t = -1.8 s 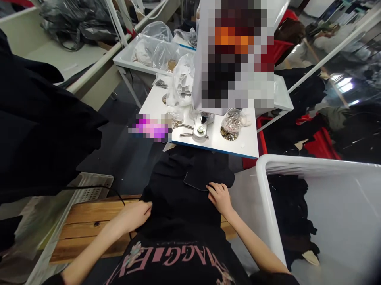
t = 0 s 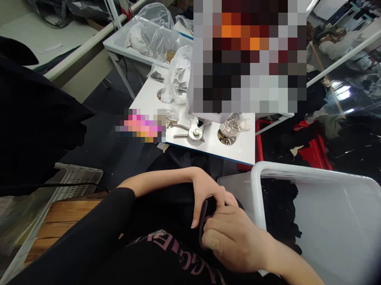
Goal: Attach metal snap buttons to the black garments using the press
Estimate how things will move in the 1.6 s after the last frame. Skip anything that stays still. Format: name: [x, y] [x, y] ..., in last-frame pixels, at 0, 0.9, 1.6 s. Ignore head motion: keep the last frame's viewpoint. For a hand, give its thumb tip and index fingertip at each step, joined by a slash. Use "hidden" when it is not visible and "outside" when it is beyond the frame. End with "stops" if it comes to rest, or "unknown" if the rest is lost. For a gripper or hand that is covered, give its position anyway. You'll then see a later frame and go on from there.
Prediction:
black garment: [204, 218] [212, 181] [215, 180]
left hand: [189, 227]/[211, 225] [208, 182]/[213, 178] [211, 173]/[210, 174]
right hand: [210, 233]/[209, 248] [220, 188]/[222, 177] [221, 178]/[218, 179]

